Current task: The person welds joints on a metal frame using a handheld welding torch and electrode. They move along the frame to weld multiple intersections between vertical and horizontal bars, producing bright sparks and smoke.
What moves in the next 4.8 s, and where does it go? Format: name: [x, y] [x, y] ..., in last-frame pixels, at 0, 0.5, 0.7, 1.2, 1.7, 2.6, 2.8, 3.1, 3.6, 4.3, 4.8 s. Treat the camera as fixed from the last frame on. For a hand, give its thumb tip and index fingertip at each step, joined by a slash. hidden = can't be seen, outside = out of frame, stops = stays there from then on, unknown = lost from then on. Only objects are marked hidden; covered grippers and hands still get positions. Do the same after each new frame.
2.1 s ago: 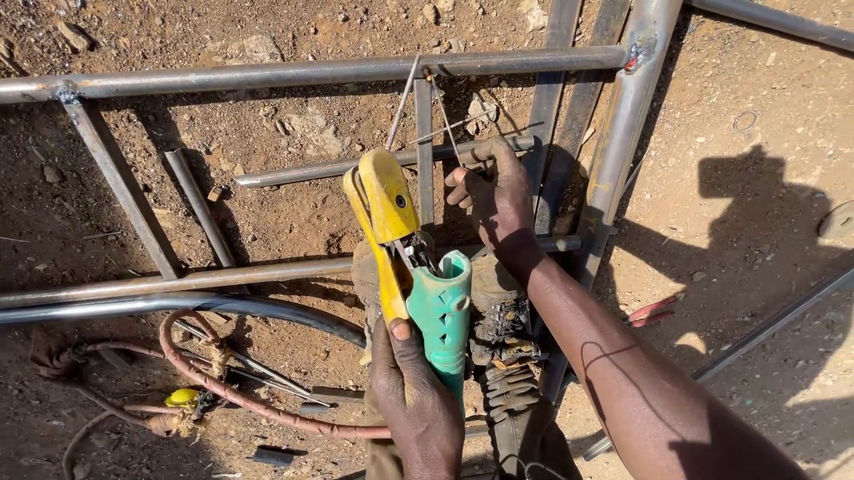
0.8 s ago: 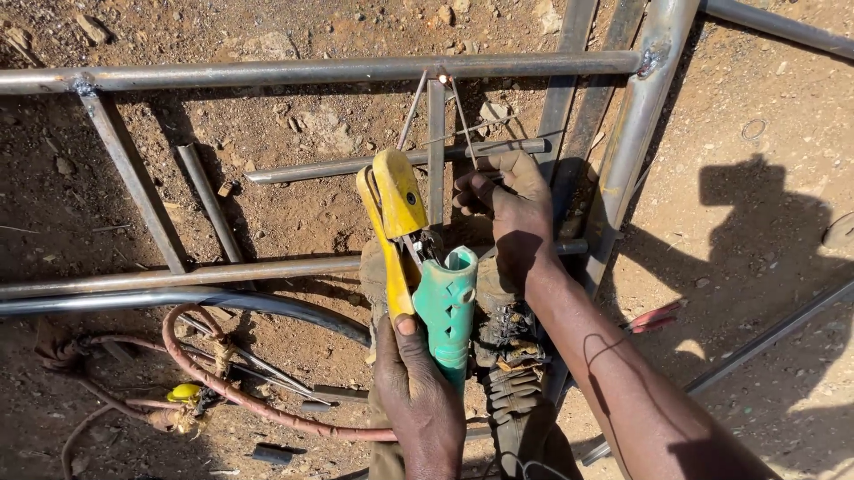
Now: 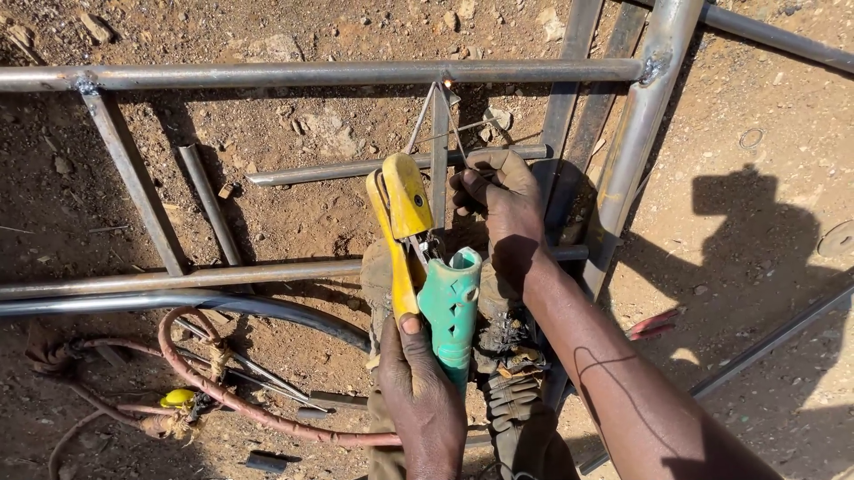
thin metal filler rod: [454, 125] [453, 127] [454, 127] [453, 126] [454, 126] [475, 128] stops
left hand: [405, 321]/[431, 326] [403, 317]/[429, 315] [399, 317]/[425, 303] [399, 319]/[421, 302] [400, 317]/[409, 295] [401, 317]/[430, 314] [403, 316]/[432, 326] [404, 313]/[430, 306] [404, 314]/[428, 308] [402, 316]/[428, 320] [407, 313]/[427, 296]
right hand: [468, 175]/[471, 164] [463, 176]/[471, 166] [463, 176]/[471, 168] [465, 175]/[472, 162] [465, 173]/[472, 162] [496, 172]/[497, 166] [486, 166]/[484, 158] [488, 167]/[483, 159] [482, 165]/[482, 161] [489, 165]/[488, 160] [490, 169]/[489, 164]

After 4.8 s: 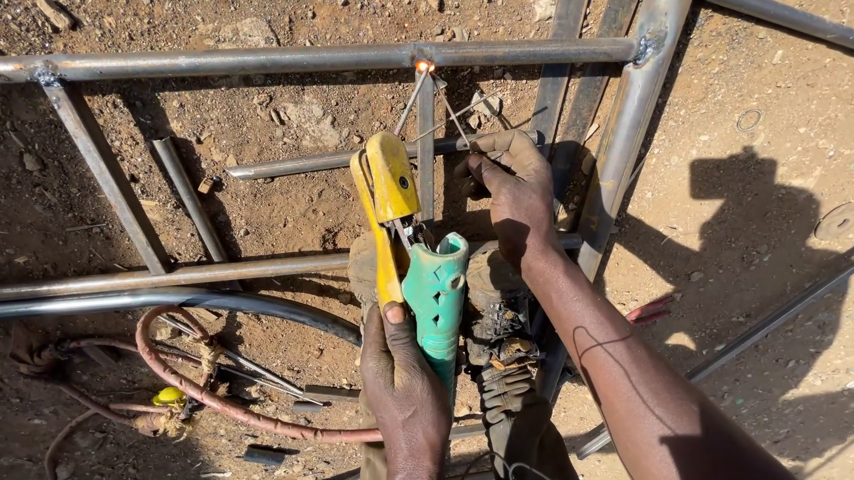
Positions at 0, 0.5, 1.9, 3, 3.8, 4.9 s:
yellow and green electrode holder: [411, 247] [411, 242] [416, 242] [396, 330] outside outside
thin metal filler rod: [454, 115] [454, 117] [460, 116] [570, 229] outside hidden
left hand: [389, 311]/[412, 292] [389, 304]/[420, 308] [391, 305]/[419, 301] [366, 401]/[390, 392] outside outside
right hand: [476, 158]/[474, 153] [474, 157]/[476, 152] [478, 156]/[479, 148] [574, 259]/[575, 255] outside outside

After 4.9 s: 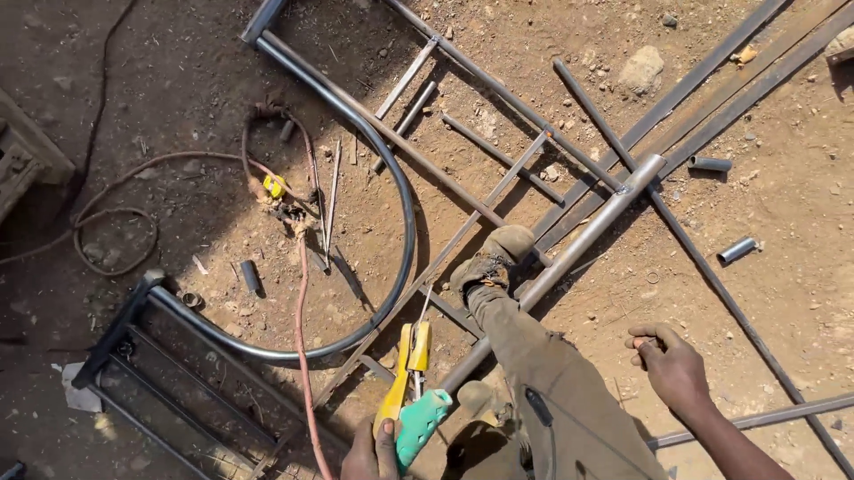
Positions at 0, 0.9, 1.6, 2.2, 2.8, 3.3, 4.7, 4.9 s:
yellow and green electrode holder: [412, 391] [402, 418] [337, 210] [374, 194] [392, 170] [394, 176] [399, 170] [394, 169]
thin metal filler rod: hidden hidden [395, 151] [387, 157] [396, 124] stops
left hand: [388, 419]/[385, 422] [392, 455]/[403, 450] [335, 229]/[355, 227] [374, 217]/[391, 219] [391, 193]/[408, 198] stops
right hand: [642, 340]/[630, 337] [624, 298]/[615, 290] [411, 162]/[407, 156] [400, 160]/[396, 156] [411, 132]/[409, 128] [404, 131]/[404, 126] [404, 134]/[406, 133] [405, 134]/[407, 134]

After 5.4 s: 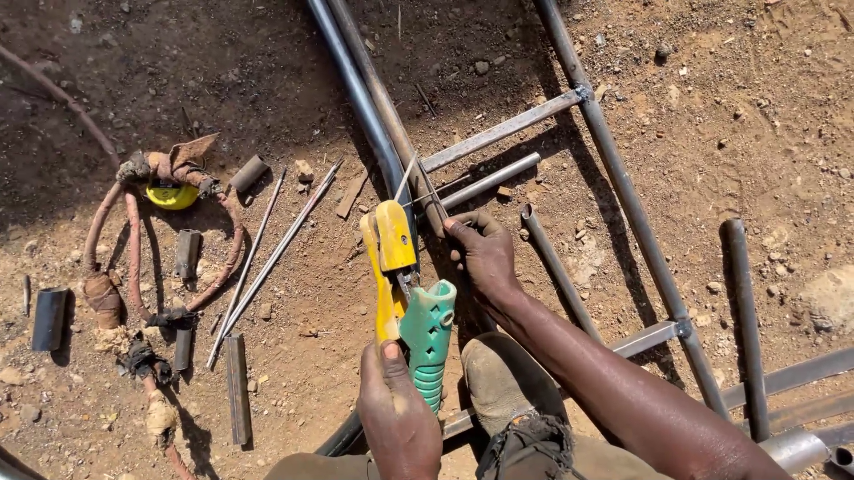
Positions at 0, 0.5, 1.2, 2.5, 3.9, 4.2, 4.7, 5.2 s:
thin metal filler rod: [432, 191] [431, 194] [430, 193] [430, 194] [432, 196] [433, 198] [436, 200] [439, 207]

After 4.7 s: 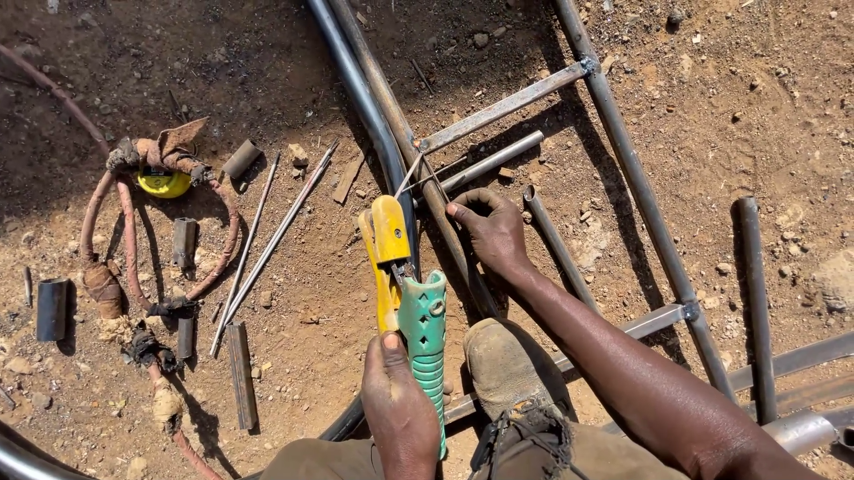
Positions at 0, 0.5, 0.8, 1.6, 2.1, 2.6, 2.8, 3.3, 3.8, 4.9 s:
thin metal filler rod: [436, 179] [440, 186] [440, 185] [478, 166] [492, 162] [495, 179] [492, 180] [466, 191] [465, 187] [459, 189]
left hand: [385, 334]/[416, 336] [385, 337]/[414, 342] [385, 336]/[420, 340] [383, 332]/[415, 335] [385, 325]/[417, 328] [384, 328]/[416, 330] [387, 326]/[418, 327] [384, 327]/[417, 328] [389, 320]/[414, 316] [389, 317]/[418, 318]
right hand: [448, 206]/[454, 207] [451, 206]/[452, 208] [450, 205]/[455, 208] [486, 194]/[489, 193] [492, 195]/[496, 187] [490, 212]/[499, 201] [487, 213]/[495, 206] [481, 219]/[487, 208] [478, 215]/[483, 205] [473, 223]/[471, 205]

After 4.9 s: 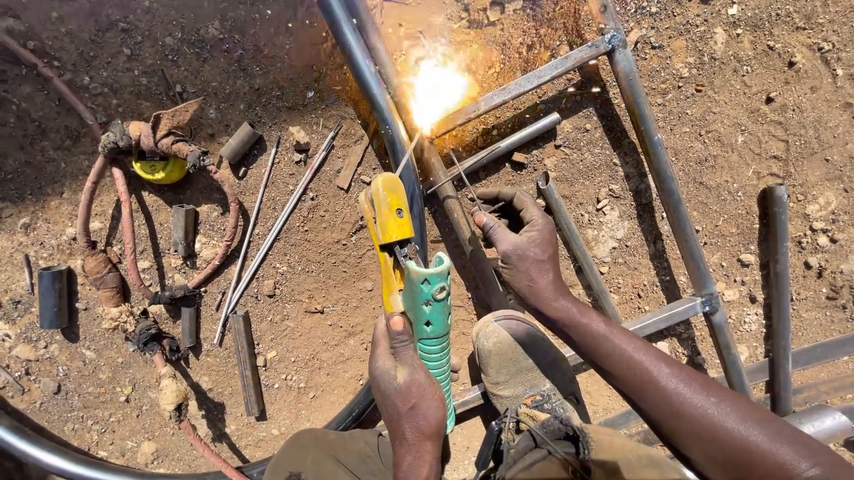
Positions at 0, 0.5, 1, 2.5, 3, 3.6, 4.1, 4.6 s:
yellow and green electrode holder: [410, 268] [410, 265] [426, 257] [473, 244] stops
thin metal filler rod: [464, 179] [468, 177] [466, 176] [496, 206] [499, 200] [492, 179] stops
left hand: [389, 317]/[420, 315] [395, 319]/[414, 319] [411, 309]/[413, 303] [481, 285]/[448, 295] [480, 282]/[447, 293] [479, 286]/[447, 292] stops
right hand: [479, 215]/[477, 195] [481, 208]/[482, 194] [481, 205]/[482, 192] [499, 216]/[500, 202] [506, 210]/[505, 197] stops

